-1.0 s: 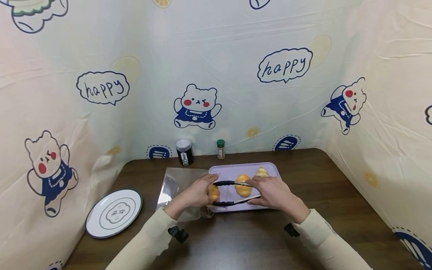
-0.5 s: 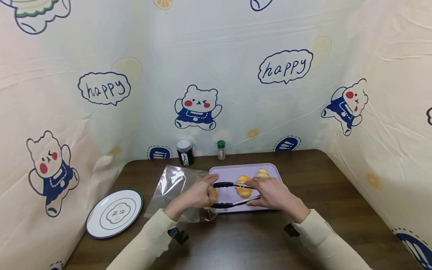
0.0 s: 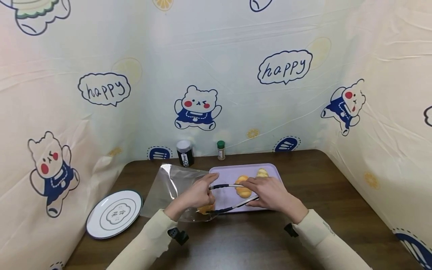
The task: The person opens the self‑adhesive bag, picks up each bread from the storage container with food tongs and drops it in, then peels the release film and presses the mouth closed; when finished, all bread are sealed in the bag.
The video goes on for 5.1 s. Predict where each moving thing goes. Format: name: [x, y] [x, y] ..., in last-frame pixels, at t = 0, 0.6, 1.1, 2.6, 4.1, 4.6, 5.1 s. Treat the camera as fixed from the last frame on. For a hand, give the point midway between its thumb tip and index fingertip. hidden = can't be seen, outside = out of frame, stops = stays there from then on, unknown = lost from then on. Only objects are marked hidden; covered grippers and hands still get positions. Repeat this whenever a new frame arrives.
black-tipped metal food tongs: [236, 196] [236, 195] [238, 196] [237, 196] [227, 199] stops
clear self-adhesive plastic bag: [178, 192] [180, 193] [188, 193] [191, 196] [189, 197] [189, 194] [191, 192]
small golden-orange bread: [207, 202] [209, 199] [211, 201] [211, 200] [191, 200] [190, 197] [192, 194]
left hand: [208, 186] [208, 186] [207, 185] [210, 186] [220, 190] stops
right hand: [237, 196] [238, 195] [241, 198] [240, 198] [224, 201] stops

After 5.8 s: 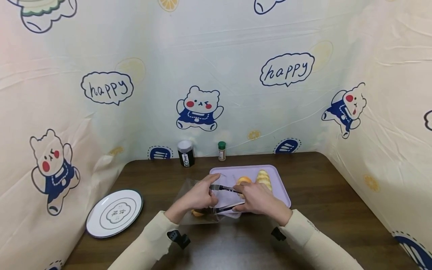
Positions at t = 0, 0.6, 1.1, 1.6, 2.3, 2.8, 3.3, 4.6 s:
black-tipped metal food tongs: [229, 199] [233, 197] [240, 195] [252, 184] [266, 183] [266, 185] [266, 186] [260, 185]
plump orange striped croissant: [244, 185] [244, 185] [244, 185] [244, 185] [244, 185] [244, 185] [245, 187] [229, 185]
left hand: [212, 188] [210, 188] [207, 187] stops
right hand: [227, 200] [233, 199] [242, 196] [256, 186] [268, 184] [269, 187] [269, 188] [265, 186]

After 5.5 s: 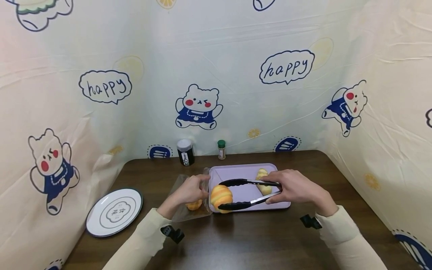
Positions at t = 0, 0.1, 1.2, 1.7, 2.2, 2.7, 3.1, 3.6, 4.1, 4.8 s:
black-tipped metal food tongs: [252, 193] [252, 191] [245, 188] [238, 193] [238, 192] [235, 193] [231, 192] [229, 194] [234, 194] [230, 194]
plump orange striped croissant: [221, 198] [222, 197] [219, 190] [214, 199] [213, 194] [210, 195] [208, 192] [211, 196] [211, 197] [206, 201]
left hand: [203, 186] [203, 186] [204, 188] [206, 186] [207, 186] [207, 187] [209, 186] [208, 184] [208, 184] [215, 187]
right hand: [257, 192] [257, 192] [247, 190] [241, 194] [240, 194] [236, 195] [232, 195] [231, 196] [239, 196] [231, 195]

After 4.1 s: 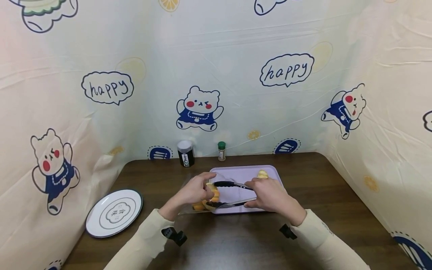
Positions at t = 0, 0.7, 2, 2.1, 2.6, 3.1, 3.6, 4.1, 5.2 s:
black-tipped metal food tongs: [235, 195] [230, 195] [236, 195] [234, 196] [230, 197] [234, 196] [244, 192] [258, 184] [276, 183]
plump orange striped croissant: [212, 198] [206, 201] [209, 203] [208, 204] [203, 207] [204, 207] [205, 206] [206, 203] [206, 202]
left hand: [208, 185] [215, 188] [215, 187] [216, 188] [217, 190] [213, 188] [209, 187] stops
right hand: [239, 197] [232, 196] [239, 198] [238, 198] [233, 198] [238, 197] [247, 194] [264, 186] [279, 187]

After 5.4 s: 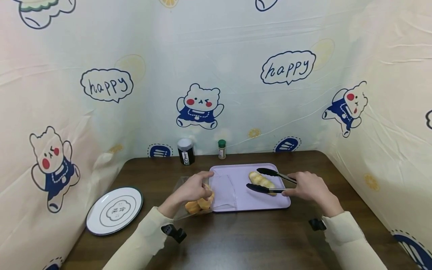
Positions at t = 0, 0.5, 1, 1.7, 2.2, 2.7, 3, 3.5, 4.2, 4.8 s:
black-tipped metal food tongs: [276, 183] [287, 189] [289, 192] [282, 190] [285, 191] [289, 198] [289, 197] [289, 193] [283, 194] [266, 193]
long pale yellow striped bread: [263, 184] [263, 184] [264, 185] [252, 185] [253, 185] [256, 195] [255, 193] [251, 188] [242, 191] [228, 191]
right hand: [280, 187] [292, 194] [294, 198] [288, 195] [291, 196] [295, 203] [295, 201] [295, 196] [290, 196] [272, 195]

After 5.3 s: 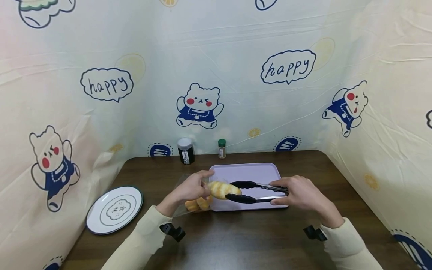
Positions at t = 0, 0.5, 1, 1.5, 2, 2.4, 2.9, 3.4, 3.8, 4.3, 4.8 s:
black-tipped metal food tongs: [259, 193] [251, 192] [245, 192] [242, 192] [244, 191] [248, 193] [245, 191] stops
long pale yellow striped bread: [224, 191] [218, 188] [214, 187] [211, 187] [211, 184] [211, 184] [209, 184] [206, 183] [205, 182] stops
right hand: [265, 194] [257, 195] [250, 195] [247, 194] [249, 195] [253, 196] [250, 195] [248, 194] [247, 193] [243, 193] [247, 193]

